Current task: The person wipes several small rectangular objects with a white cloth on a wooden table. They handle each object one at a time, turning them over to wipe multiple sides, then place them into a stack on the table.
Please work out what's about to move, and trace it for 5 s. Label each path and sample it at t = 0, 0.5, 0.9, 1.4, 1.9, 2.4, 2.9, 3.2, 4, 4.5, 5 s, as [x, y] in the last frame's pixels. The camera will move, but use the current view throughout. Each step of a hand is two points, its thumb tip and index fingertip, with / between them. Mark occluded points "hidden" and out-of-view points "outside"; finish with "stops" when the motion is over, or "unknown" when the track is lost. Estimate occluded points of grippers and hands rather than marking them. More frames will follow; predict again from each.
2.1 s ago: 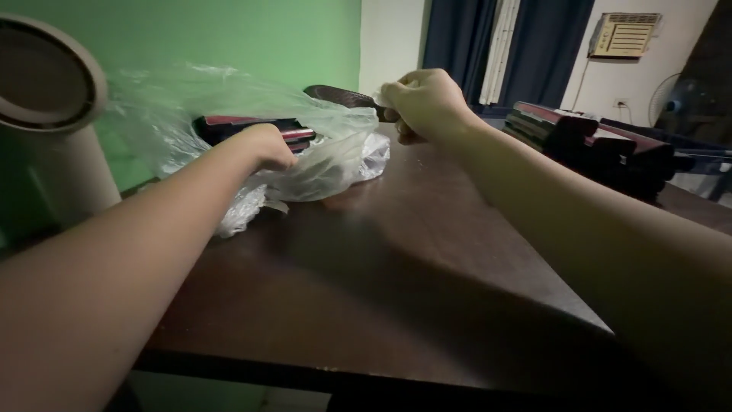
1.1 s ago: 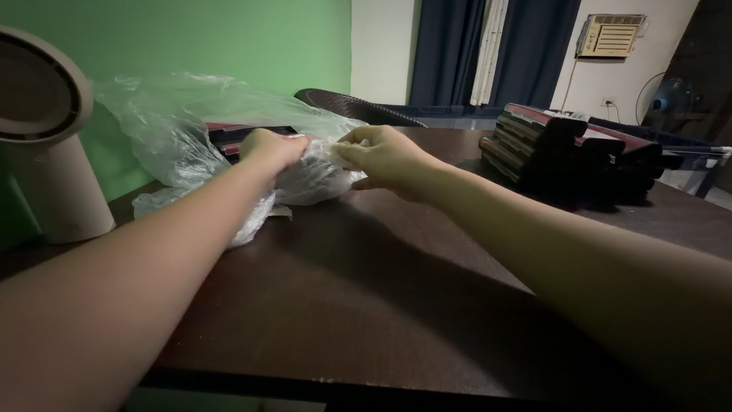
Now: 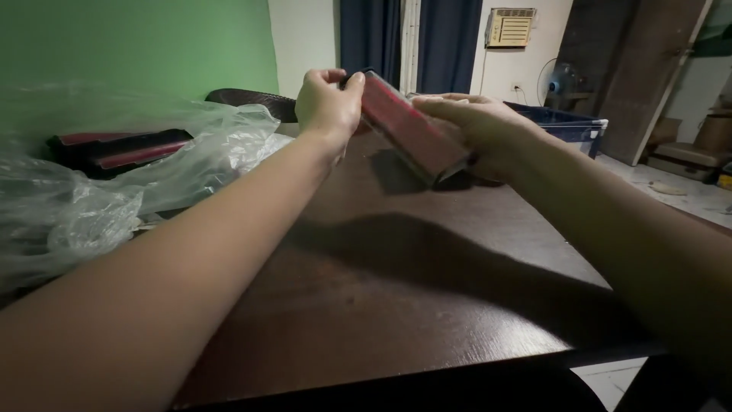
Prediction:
red and black rectangular case: [406, 126] [407, 128] [410, 148] [413, 163] [429, 153] [398, 149] [417, 157] [419, 161] [385, 141] [394, 138] [397, 147]
white cloth: [419, 101] [431, 124] [404, 124] [408, 133] [455, 126] [428, 158] [437, 117] [447, 117] [416, 156] [417, 142] [419, 165]
left hand: [357, 77]/[341, 82] [389, 116]/[437, 129] [398, 116]/[429, 134] [402, 124]/[421, 137] [425, 121]/[446, 146] [387, 123]/[407, 140] [417, 134]/[435, 152] [422, 134]/[443, 158] [366, 105]/[418, 136] [375, 121]/[413, 137] [375, 125]/[422, 149]
right hand: [427, 100]/[416, 109] [438, 117]/[426, 113] [417, 145]/[406, 137] [425, 150]/[409, 136] [442, 133]/[449, 109] [406, 164]/[407, 139] [443, 132]/[437, 114] [448, 126]/[443, 108] [402, 173]/[396, 157] [424, 148]/[416, 136] [433, 168]/[398, 157]

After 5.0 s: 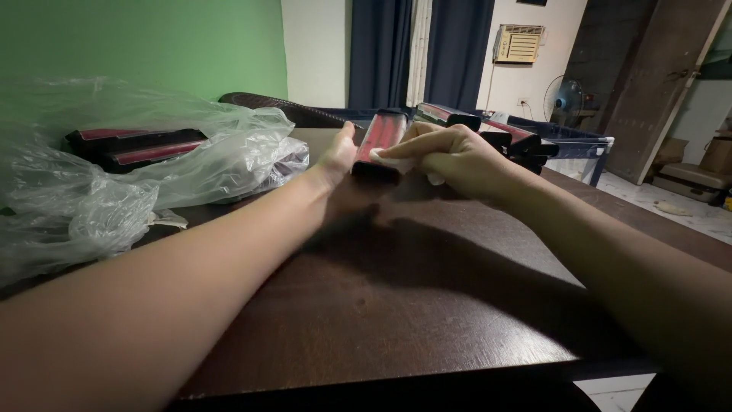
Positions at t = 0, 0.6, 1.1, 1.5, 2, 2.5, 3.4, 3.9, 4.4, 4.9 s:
red and black rectangular case: [382, 144] [397, 144] [395, 137] [372, 121] [400, 131] [386, 128] [388, 126] [379, 130] [375, 134] [404, 137]
white cloth: [403, 161] [440, 103] [443, 101] [390, 133] [446, 85] [402, 127] [419, 119] [411, 144] [409, 142] [427, 116]
left hand: [359, 122]/[407, 147] [388, 113]/[420, 155] [383, 118]/[419, 132] [355, 117]/[377, 129] [394, 129]/[409, 128] [371, 120]/[394, 130] [375, 123]/[399, 132] [362, 128]/[388, 143] [361, 128]/[381, 139] [385, 125]/[401, 152]
right hand: [417, 164]/[381, 154] [458, 134]/[438, 87] [455, 134]/[443, 87] [412, 151]/[383, 132] [455, 115]/[444, 69] [424, 136]/[395, 127] [422, 129]/[418, 121] [404, 142]/[397, 132] [406, 144]/[391, 136] [435, 124]/[423, 117]

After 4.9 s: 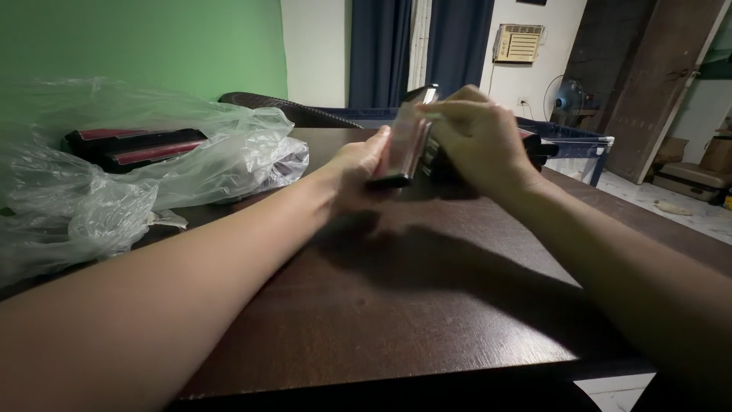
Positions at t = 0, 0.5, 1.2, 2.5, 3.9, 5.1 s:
red and black rectangular case: [404, 137] [421, 113] [393, 108] [391, 114] [359, 99] [378, 95]
white cloth: [427, 116] [477, 87] [474, 77] [471, 101] [437, 156] [422, 123]
left hand: [385, 124]/[400, 152] [430, 136]/[425, 113] [397, 128]/[395, 105] [382, 134]/[385, 104] [364, 86]/[349, 87] [377, 84]/[391, 91]
right hand: [434, 124]/[422, 117] [466, 75]/[463, 53] [463, 71]/[453, 60] [441, 94]/[442, 88] [426, 140]/[409, 121] [425, 122]/[418, 123]

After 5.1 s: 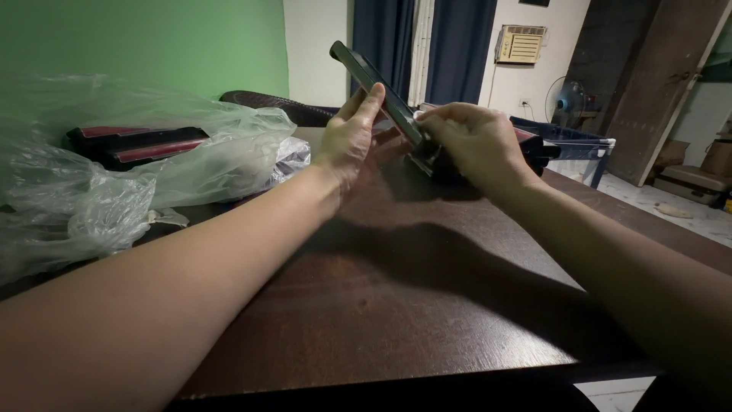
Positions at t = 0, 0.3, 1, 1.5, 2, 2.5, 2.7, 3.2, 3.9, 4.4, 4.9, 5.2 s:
red and black rectangular case: [380, 96] [380, 98] [389, 102] [379, 109] [400, 129] [396, 127] [403, 134] [414, 149] [393, 129] [379, 128] [387, 128] [387, 132]
white cloth: [424, 124] [442, 157] [447, 149] [400, 131] [408, 113] [403, 145] [414, 127] [451, 98] [458, 117] [391, 144] [443, 123] [431, 126]
left hand: [379, 85]/[393, 92] [378, 87]/[389, 89] [381, 87]/[400, 100] [361, 92]/[379, 119] [379, 100]/[412, 124] [375, 97]/[404, 126] [387, 103]/[414, 128] [404, 111]/[439, 138] [380, 98]/[420, 127] [359, 104]/[390, 121] [370, 105]/[409, 128] [374, 104]/[413, 129]
right hand: [428, 123]/[420, 124] [418, 120]/[402, 113] [430, 117]/[421, 119] [420, 142]/[402, 136] [419, 135]/[406, 122] [421, 142]/[390, 135] [425, 130]/[405, 123] [450, 110]/[445, 103] [458, 118]/[465, 125] [398, 149]/[392, 143] [449, 125]/[450, 124] [434, 134]/[433, 130]

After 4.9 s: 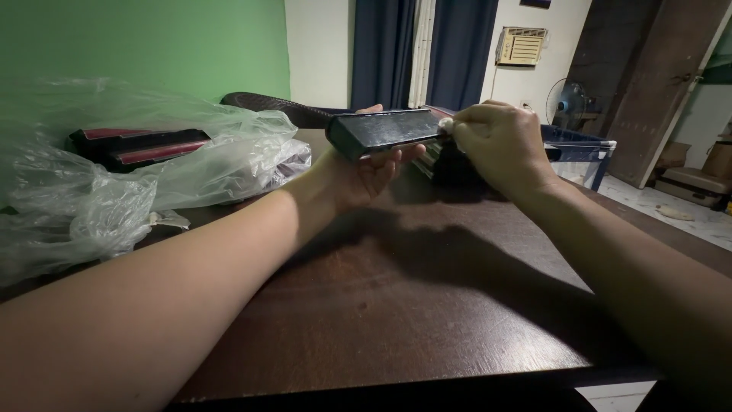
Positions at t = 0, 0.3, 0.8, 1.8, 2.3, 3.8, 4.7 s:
red and black rectangular case: [390, 129] [390, 134] [381, 131] [391, 138] [406, 136] [388, 139] [385, 146]
white cloth: [446, 125] [435, 128] [412, 131] [425, 158] [468, 126] [454, 138] [419, 178]
left hand: [374, 107]/[413, 130] [378, 106]/[417, 130] [369, 103]/[404, 125] [380, 109]/[404, 135] [394, 108]/[427, 137] [392, 134]/[425, 158] [386, 113]/[403, 133]
right hand: [452, 127]/[453, 125] [437, 136]/[436, 132] [420, 132]/[416, 126] [406, 141]/[400, 133] [460, 122]/[452, 120] [452, 134]/[443, 128] [405, 168]/[398, 172]

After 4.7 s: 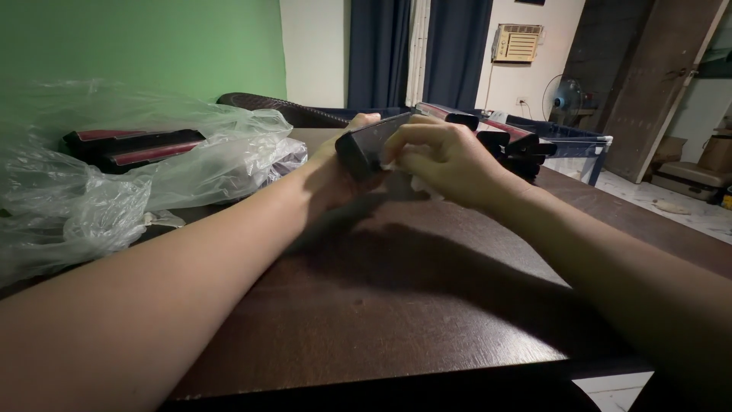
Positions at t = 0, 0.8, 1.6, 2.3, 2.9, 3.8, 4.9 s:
red and black rectangular case: [380, 143] [377, 141] [386, 113] [398, 123] [402, 123] [420, 175] [375, 187]
white cloth: [414, 174] [442, 150] [435, 117] [451, 100] [449, 97] [451, 190] [319, 125]
left hand: [380, 109]/[398, 129] [374, 109]/[400, 128] [397, 141]/[387, 88] [407, 153]/[395, 96] [413, 150]/[399, 94] [415, 171]/[401, 163] [206, 95]/[213, 100]
right hand: [400, 164]/[392, 168] [441, 137]/[421, 135] [420, 114]/[418, 87] [427, 100]/[448, 85] [435, 91]/[441, 79] [424, 156]/[427, 187] [305, 96]/[297, 115]

